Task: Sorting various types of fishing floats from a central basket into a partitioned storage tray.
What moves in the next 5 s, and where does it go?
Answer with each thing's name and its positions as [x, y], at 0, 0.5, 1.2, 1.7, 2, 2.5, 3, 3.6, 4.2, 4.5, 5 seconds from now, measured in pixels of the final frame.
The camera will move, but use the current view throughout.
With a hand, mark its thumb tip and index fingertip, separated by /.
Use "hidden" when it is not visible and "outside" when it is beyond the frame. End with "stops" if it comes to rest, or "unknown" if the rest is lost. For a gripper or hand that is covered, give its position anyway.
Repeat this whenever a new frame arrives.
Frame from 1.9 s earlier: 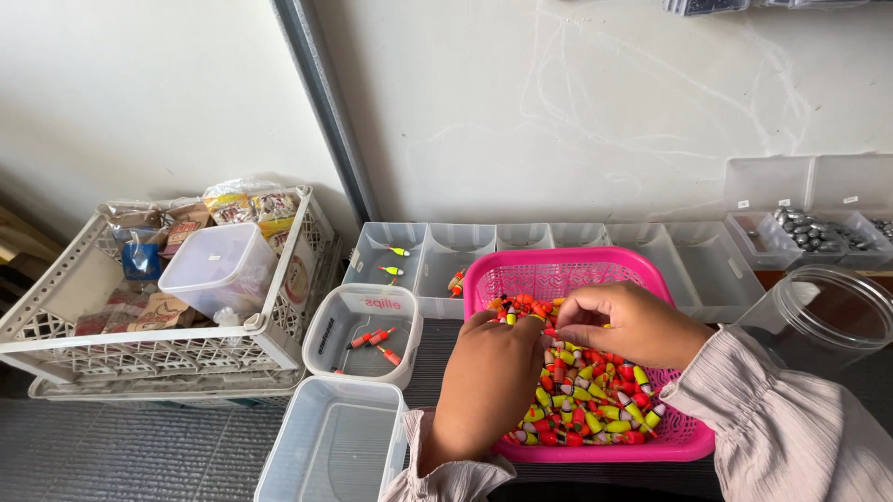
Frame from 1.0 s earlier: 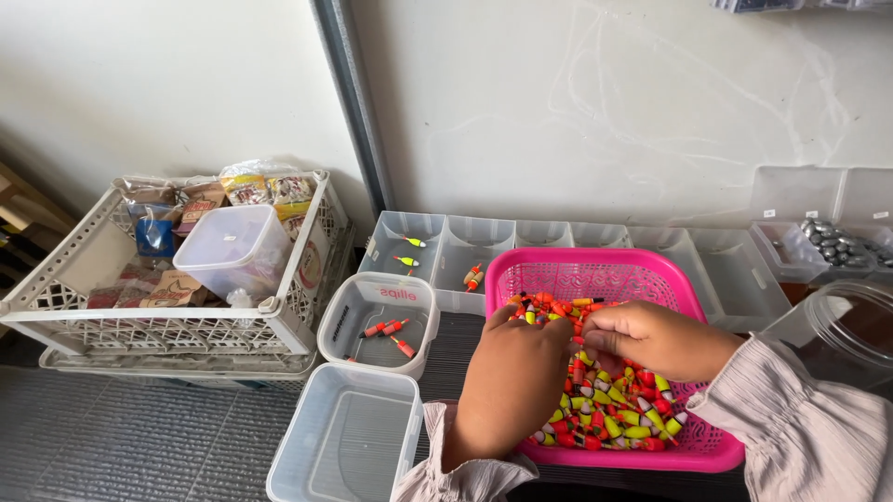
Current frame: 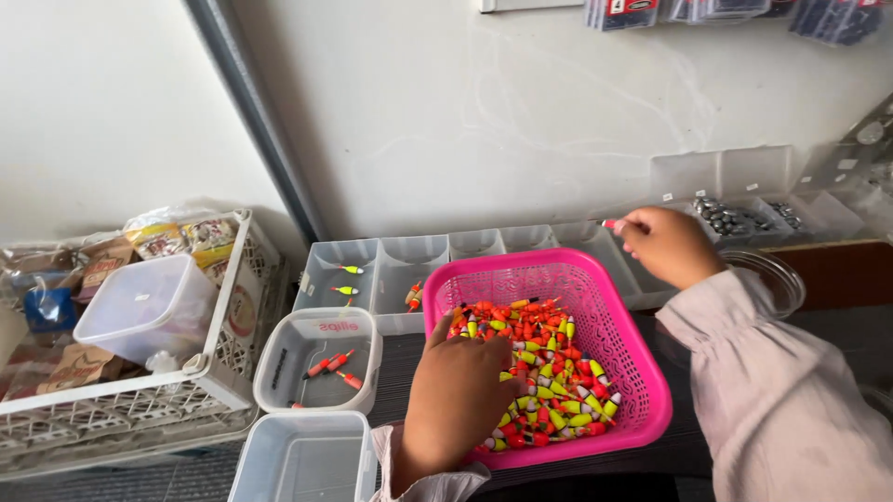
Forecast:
small red and white float: [608, 223] [572, 245] hidden hidden hidden hidden hidden hidden hidden hidden hidden
yellow float with white tip: hidden hidden hidden [526, 364] [530, 359] [525, 340] [516, 350] [512, 357] [523, 337] [523, 342] [515, 342]
left hand: [525, 386]/[503, 370] [529, 411]/[505, 384] [524, 414]/[502, 391] [521, 374]/[500, 363] [509, 372]/[498, 367] [505, 363]/[483, 369] [510, 363]/[486, 371] [509, 372]/[493, 366] [511, 345]/[510, 364] [519, 354]/[509, 361] [515, 356]/[499, 345]
right hand: [622, 227]/[621, 241] [574, 244]/[568, 252] [570, 395]/[560, 378] [530, 376]/[536, 372] [530, 369]/[525, 355] [540, 346]/[523, 330] [535, 343]/[534, 344] [527, 348]/[537, 354] [544, 326]/[536, 327] [533, 335]/[537, 342] [534, 331]/[535, 343]

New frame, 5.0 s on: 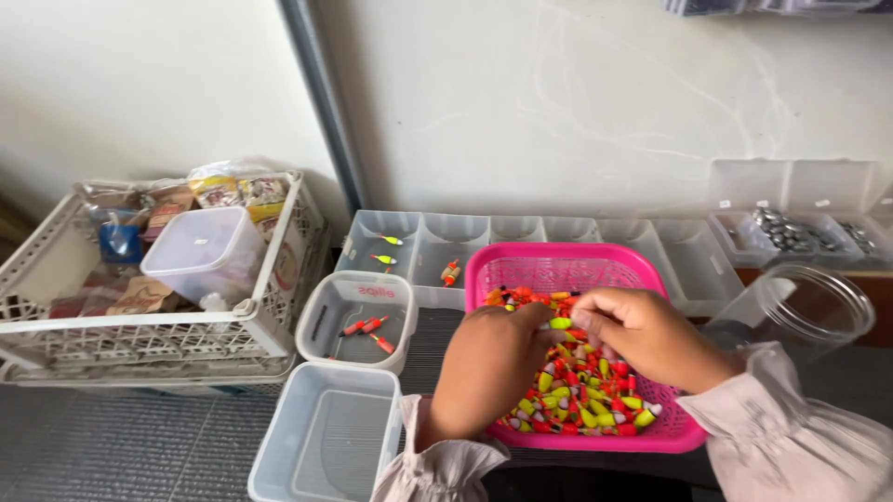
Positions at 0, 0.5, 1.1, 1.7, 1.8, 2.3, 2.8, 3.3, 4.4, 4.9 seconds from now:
yellow float with white tip: [560, 323] [408, 250] [369, 267] hidden hidden hidden hidden hidden hidden hidden
yellow float with white tip: hidden hidden hidden [557, 299] [554, 305] [543, 301] [550, 306] [555, 304] [539, 221] [409, 213]
left hand: [556, 337]/[540, 325] [543, 383]/[533, 361] [514, 330]/[535, 291] [551, 327]/[535, 309] [545, 321]/[527, 310] [516, 305]/[521, 317] [527, 305]/[529, 323] [556, 320]/[547, 299] [560, 366]/[534, 339] [540, 366]/[529, 350]
right hand: [578, 316]/[576, 329] [436, 238]/[443, 247] [566, 325]/[569, 326] [557, 308]/[541, 291] [558, 316]/[546, 302] [581, 305]/[576, 290] [586, 301]/[585, 302] [573, 299]/[579, 298] [569, 218]/[566, 227] [416, 210]/[422, 215]

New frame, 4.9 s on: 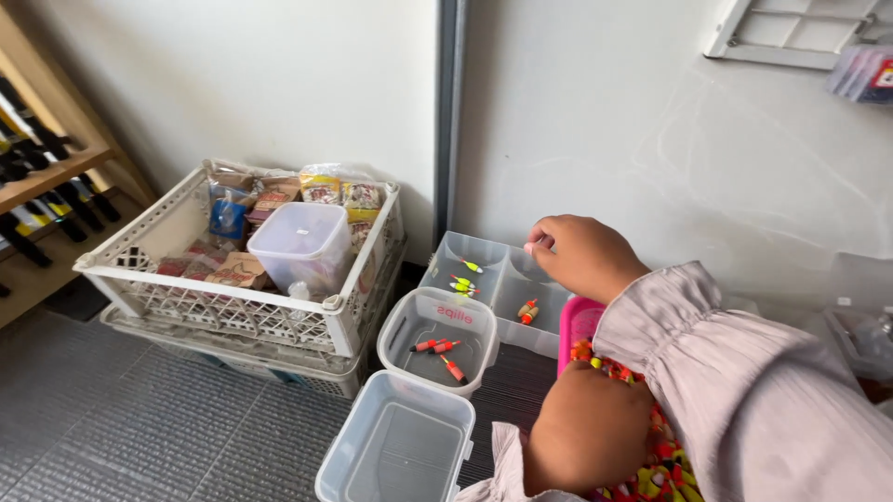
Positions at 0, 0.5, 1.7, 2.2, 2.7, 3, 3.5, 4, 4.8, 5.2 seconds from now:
yellow float with white tip: [530, 248] [497, 284] hidden hidden hidden hidden hidden hidden hidden hidden
neon yellow float: hidden hidden [673, 378] [663, 383] [525, 278] hidden hidden hidden hidden hidden
slim orange-red float: hidden hidden hidden hidden hidden hidden hidden [676, 386] [607, 332] hidden
left hand: [646, 432]/[631, 412] [637, 397]/[647, 390] [649, 384]/[646, 392] [640, 390]/[635, 399] [498, 300]/[502, 303] [458, 282]/[462, 280] [542, 249]/[526, 229] [657, 392]/[649, 399] [577, 359]/[572, 367] [486, 364]/[459, 360]
right hand: [535, 246]/[535, 252] [669, 465]/[655, 431] [675, 383]/[675, 383] [670, 379]/[696, 411] [655, 377]/[655, 398] [642, 421]/[648, 431] [683, 387]/[655, 375] [690, 400]/[680, 379] [701, 358]/[662, 378] [664, 482]/[645, 462]

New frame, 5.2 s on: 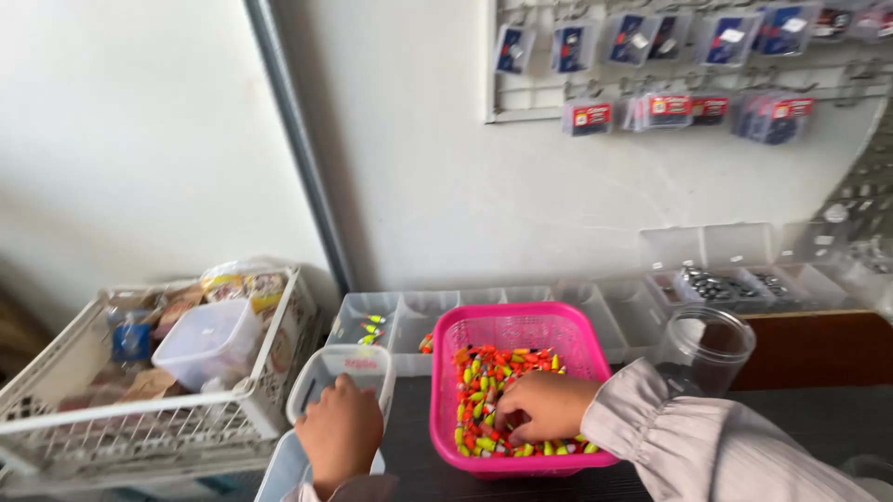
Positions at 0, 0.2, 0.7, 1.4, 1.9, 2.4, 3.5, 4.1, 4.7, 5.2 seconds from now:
left hand: [369, 392]/[348, 396] [459, 365]/[451, 340] [498, 354]/[494, 361] [497, 372]/[491, 369] [495, 358]/[497, 371] [494, 375]/[493, 366] [348, 364]/[341, 363] [494, 381]/[502, 398] [517, 398]/[509, 405] [511, 400]/[502, 413]
right hand: [514, 441]/[502, 431] [519, 410]/[510, 417] [522, 360]/[516, 355] [511, 360]/[523, 376] [517, 351]/[526, 367] [518, 350]/[513, 363] [539, 431]/[524, 438] [536, 390]/[528, 372] [534, 396]/[529, 384] [533, 399]/[527, 380]

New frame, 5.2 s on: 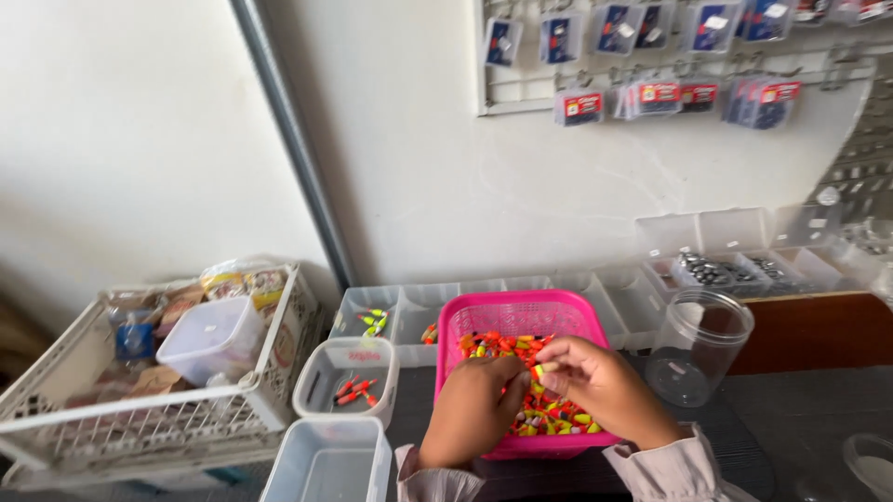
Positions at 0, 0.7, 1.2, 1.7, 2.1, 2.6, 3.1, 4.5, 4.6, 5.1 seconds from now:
yellow float with red band: [541, 370] [555, 315] [368, 319] [368, 319] hidden hidden hidden hidden hidden hidden
left hand: [524, 380]/[515, 393] [524, 412]/[497, 400] [526, 442]/[513, 434] [555, 458]/[511, 438] [530, 386]/[506, 346] [506, 376]/[511, 370] [517, 371]/[516, 365] [514, 363]/[515, 377] [516, 369]/[511, 380] [516, 378]/[507, 378]
right hand: [545, 380]/[538, 362] [531, 329]/[523, 314] [362, 292]/[361, 278] [545, 372]/[520, 360] [523, 391]/[540, 395] [542, 372]/[527, 348] [539, 364]/[537, 355] [539, 351]/[545, 357] [537, 354]/[548, 362] [537, 360]/[549, 369]

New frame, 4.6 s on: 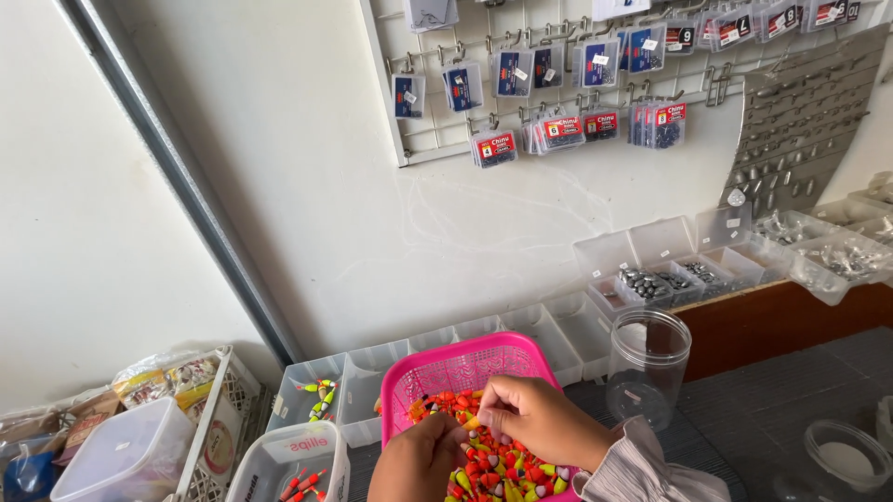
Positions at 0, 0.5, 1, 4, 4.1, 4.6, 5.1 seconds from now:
orange-yellow float: [473, 423] [475, 429] [479, 401] [513, 354] stops
left hand: [459, 434]/[457, 447] [462, 443]/[453, 444] [444, 429]/[445, 413] outside outside [459, 473]/[434, 448] [451, 483]/[442, 489]
right hand: [477, 415]/[489, 421] [479, 420]/[493, 428] [496, 398]/[500, 410] outside outside [450, 454]/[454, 455] [456, 456]/[465, 460]

